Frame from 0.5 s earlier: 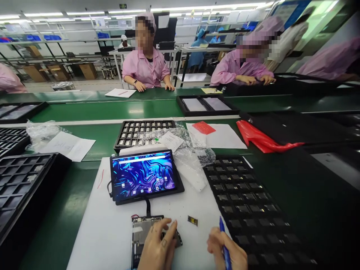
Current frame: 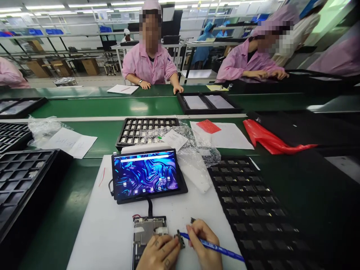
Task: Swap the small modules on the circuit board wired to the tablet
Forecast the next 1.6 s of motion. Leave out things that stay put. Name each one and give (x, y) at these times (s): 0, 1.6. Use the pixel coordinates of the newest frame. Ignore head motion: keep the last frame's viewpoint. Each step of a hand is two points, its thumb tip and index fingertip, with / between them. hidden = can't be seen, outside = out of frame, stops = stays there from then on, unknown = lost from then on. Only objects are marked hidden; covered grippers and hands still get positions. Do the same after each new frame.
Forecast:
blue pen: (211, 246) (206, 256)
left hand: (178, 255)/(181, 245) (146, 235)/(156, 229)
right hand: (188, 225)/(196, 243) (192, 247)/(188, 244)

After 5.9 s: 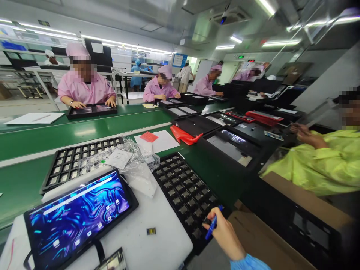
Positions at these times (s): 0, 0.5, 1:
blue pen: (213, 224) (211, 235) (166, 245)
small metal module: hidden (195, 228) (148, 247)
right hand: (206, 223)/(211, 220) (194, 227)/(207, 232) (152, 245)/(161, 245)

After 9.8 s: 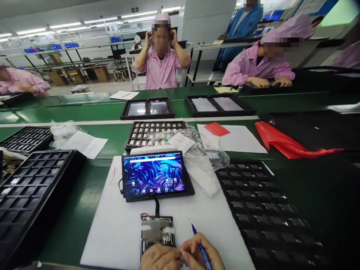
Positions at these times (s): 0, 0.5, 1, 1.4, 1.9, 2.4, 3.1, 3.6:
blue pen: (197, 243) (194, 239) (193, 240) (193, 240) (192, 239) (192, 239) (191, 238) (193, 235)
small metal module: (177, 231) (178, 222) stops

